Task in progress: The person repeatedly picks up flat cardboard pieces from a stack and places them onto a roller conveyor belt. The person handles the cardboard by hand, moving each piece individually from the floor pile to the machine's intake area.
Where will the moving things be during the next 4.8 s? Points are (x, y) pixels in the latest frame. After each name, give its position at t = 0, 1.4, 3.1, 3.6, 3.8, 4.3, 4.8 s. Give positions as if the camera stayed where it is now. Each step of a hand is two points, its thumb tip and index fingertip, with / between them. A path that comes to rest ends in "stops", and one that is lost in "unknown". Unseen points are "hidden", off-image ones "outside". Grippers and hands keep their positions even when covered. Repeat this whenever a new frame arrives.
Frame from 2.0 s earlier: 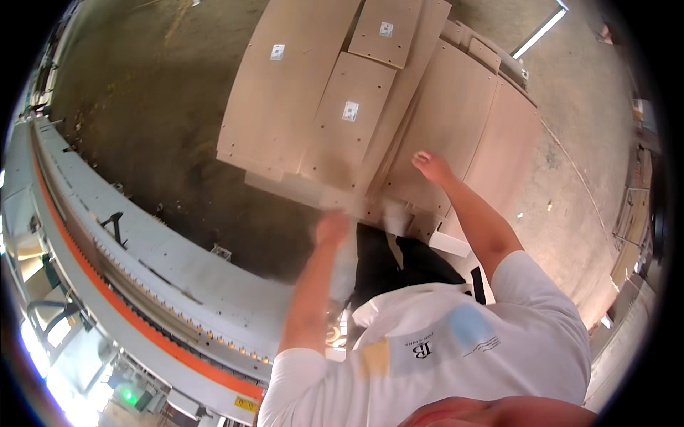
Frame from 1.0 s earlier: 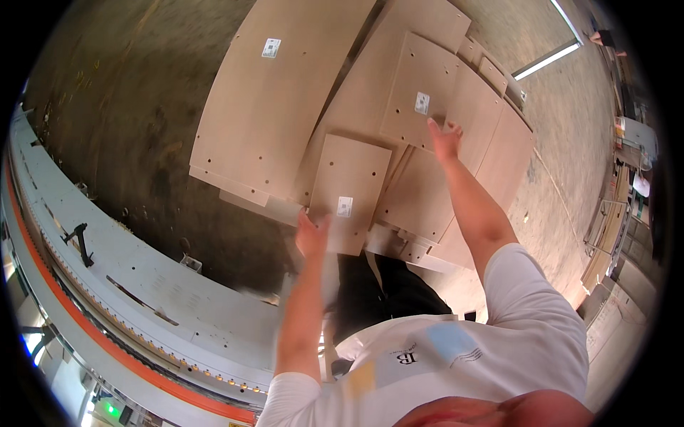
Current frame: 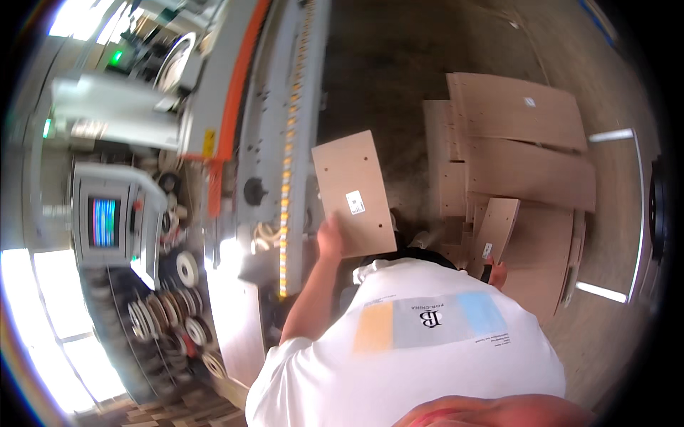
small brown panel with label: (354, 194) (238, 201) (177, 130) stops
small brown panel with label: (495, 235) (420, 199) (322, 177) (248, 223) (241, 226) (242, 221) (243, 209)
left hand: (332, 215)/(336, 222) (259, 212)/(247, 217) (313, 205)/(328, 205) (263, 243)/(271, 239) (268, 242)/(272, 241) (268, 236)/(254, 241) (266, 225)/(253, 228)
right hand: (489, 256)/(495, 260) (456, 224)/(466, 221) (359, 200)/(368, 199) (394, 213)/(397, 214) (399, 215)/(402, 216) (414, 224)/(418, 224) (417, 227)/(422, 226)

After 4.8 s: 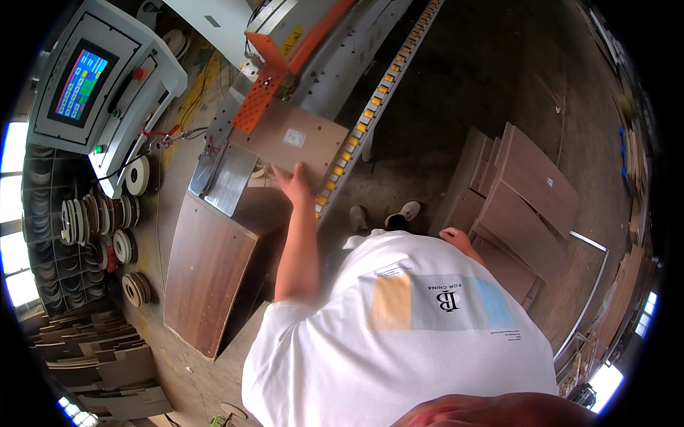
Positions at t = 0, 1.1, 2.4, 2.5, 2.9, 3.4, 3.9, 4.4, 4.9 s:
small brown panel with label: (291, 137) (432, 7) stops
long narrow plain brown panel: (524, 230) (524, 230) (520, 237) (517, 237) (471, 235) (407, 225) (327, 212) (238, 229) (240, 219)
left hand: (300, 165)/(275, 160) (369, 137)/(363, 125) (407, 216)/(407, 214) (419, 211)/(419, 209) (390, 208)/(388, 209) (290, 210)/(296, 204) (218, 266)/(224, 265) (217, 287)/(203, 285) (268, 218)/(261, 200)
right hand: (441, 233)/(441, 234) (450, 240)/(446, 245) (453, 234)/(444, 232) (445, 234)/(437, 231) (436, 249)/(427, 246) (437, 242)/(431, 242) (377, 218)/(372, 219) (282, 218)/(282, 219) (383, 226)/(380, 224)

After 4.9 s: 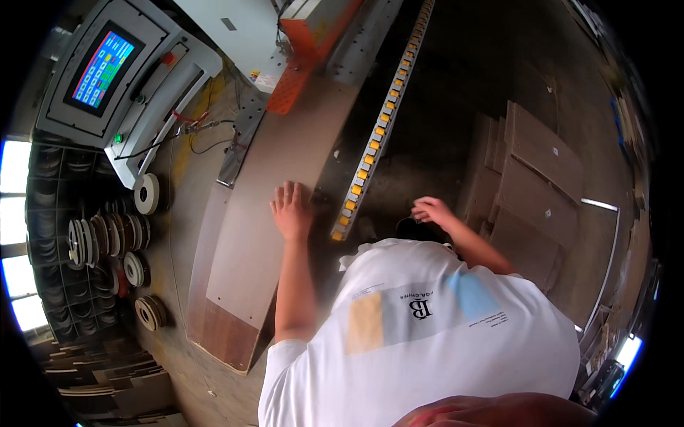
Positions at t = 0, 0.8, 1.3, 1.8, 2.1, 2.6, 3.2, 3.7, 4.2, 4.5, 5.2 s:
long narrow plain brown panel: (281, 197) (303, 139) (396, 44) (396, 44) (396, 44) (396, 44) (396, 44) (396, 44) (396, 44) (396, 44) hidden
long grooved brown panel with label: (539, 206) (539, 206) (539, 206) (536, 203) (536, 204) (532, 211) (498, 221) (460, 202) (422, 184) (369, 192) (294, 202)
left hand: (305, 203)/(297, 184) (328, 146)/(325, 128) (412, 210)/(415, 206) (405, 224)/(403, 220) (404, 227)/(402, 224) (445, 213)/(443, 210) (406, 194)/(404, 193) (336, 186)/(334, 190) (276, 221)/(279, 225) (245, 267)/(252, 269) (265, 267)/(249, 262)
right hand: (418, 203)/(414, 203) (446, 255)/(447, 256) (462, 230)/(456, 233) (495, 208)/(486, 211) (494, 214)/(485, 214) (466, 232)/(458, 230) (466, 241)/(458, 238) (458, 232)/(451, 232) (443, 207)/(434, 209) (406, 204)/(399, 207) (334, 190)/(328, 193)

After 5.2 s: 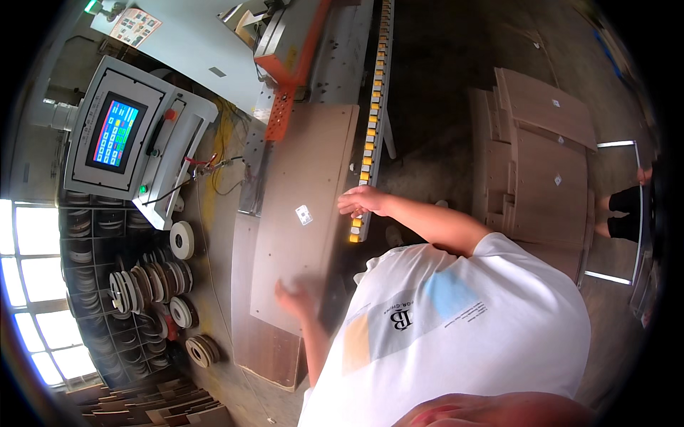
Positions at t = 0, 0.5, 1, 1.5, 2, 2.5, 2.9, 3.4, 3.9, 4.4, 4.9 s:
long grooved brown panel with label: (302, 213) (296, 206) (294, 194) (301, 159) outside stops
large square brown panel with label: (550, 192) (550, 192) (550, 192) (550, 192) (550, 192) (550, 192) (550, 192) (551, 194) (560, 198) (544, 225) (532, 232)
left hand: (295, 282)/(280, 279) (331, 228)/(316, 208) (330, 208)/(314, 189) (333, 173)/(319, 151) (407, 169)/(406, 161) (469, 193)/(467, 195) (489, 179)/(485, 183) (509, 177)/(506, 173) (516, 178)/(510, 182) (493, 218)/(490, 224) (472, 218)/(474, 221)
right hand: (341, 197)/(339, 202) (447, 215)/(445, 215) (467, 269)/(468, 270) (470, 262)/(467, 265) (466, 276)/(465, 277) (489, 276)/(486, 276) (467, 292)/(465, 292) (460, 290)/(460, 287) (501, 280)/(497, 282) (523, 288)/(509, 289) (519, 295)/(508, 298)

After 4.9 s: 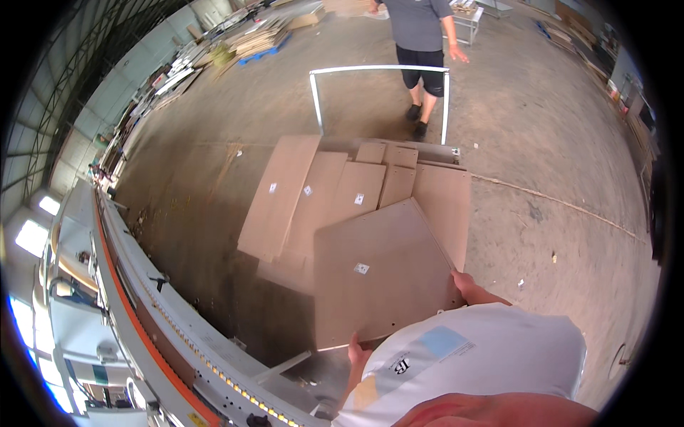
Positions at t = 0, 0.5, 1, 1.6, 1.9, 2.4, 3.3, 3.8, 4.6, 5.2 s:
large square brown panel with label: (379, 272) (351, 308) (321, 394) outside outside outside (228, 384) stops
wide long brown panel with label: (277, 194) (277, 194) (277, 194) (277, 194) (277, 194) (277, 194) (277, 194) (277, 194) (282, 198) (288, 229)
left hand: (357, 334)/(362, 330) (375, 379)/(369, 374) outside outside outside outside/(361, 425) (348, 369)/(352, 366) (318, 316)/(324, 316) (285, 251)/(284, 268) (301, 296)/(305, 302)
right hand: (452, 271)/(455, 279) (447, 284)/(449, 289) (394, 329)/(402, 330) (385, 407)/(389, 399) (380, 407)/(384, 398) (352, 403)/(355, 396) (434, 289)/(435, 290) (422, 299)/(421, 301) (410, 318)/(414, 319) (392, 300)/(397, 302)

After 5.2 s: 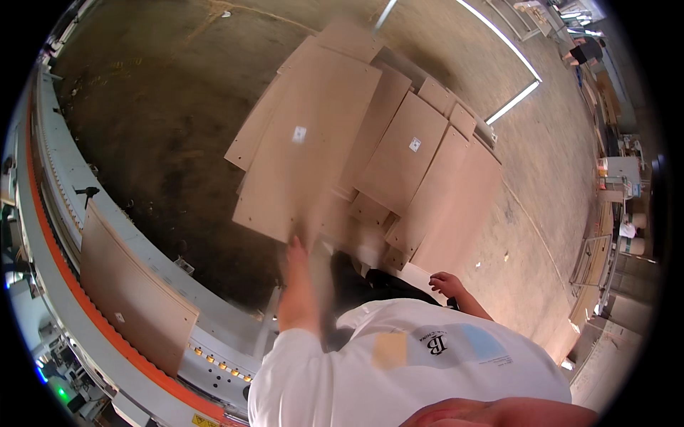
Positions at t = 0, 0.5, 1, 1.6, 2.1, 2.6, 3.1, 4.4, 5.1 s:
wide long brown panel with label: (303, 144) (312, 239) (338, 349) (334, 419) outside outside outside (215, 390) (215, 390)
wide long plain brown panel: (267, 107) (267, 107) (267, 107) (267, 107) (267, 107) (267, 107) (267, 107) (267, 107) (302, 99)
left hand: (294, 234)/(294, 239) (325, 323)/(321, 318) (359, 392)/(353, 383) (398, 406)/(379, 417) (410, 409)/(399, 420) (397, 411)/(387, 419) (373, 412)/(365, 418) (324, 306)/(321, 301) (269, 174)/(267, 177)
right hand: (432, 280)/(430, 280) (382, 241)/(379, 245) (370, 239)/(369, 244) (344, 360)/(336, 357) (335, 395)/(340, 385) (328, 408)/(322, 402) (313, 403)/(306, 398) (408, 266)/(407, 268) (411, 319)/(408, 319)

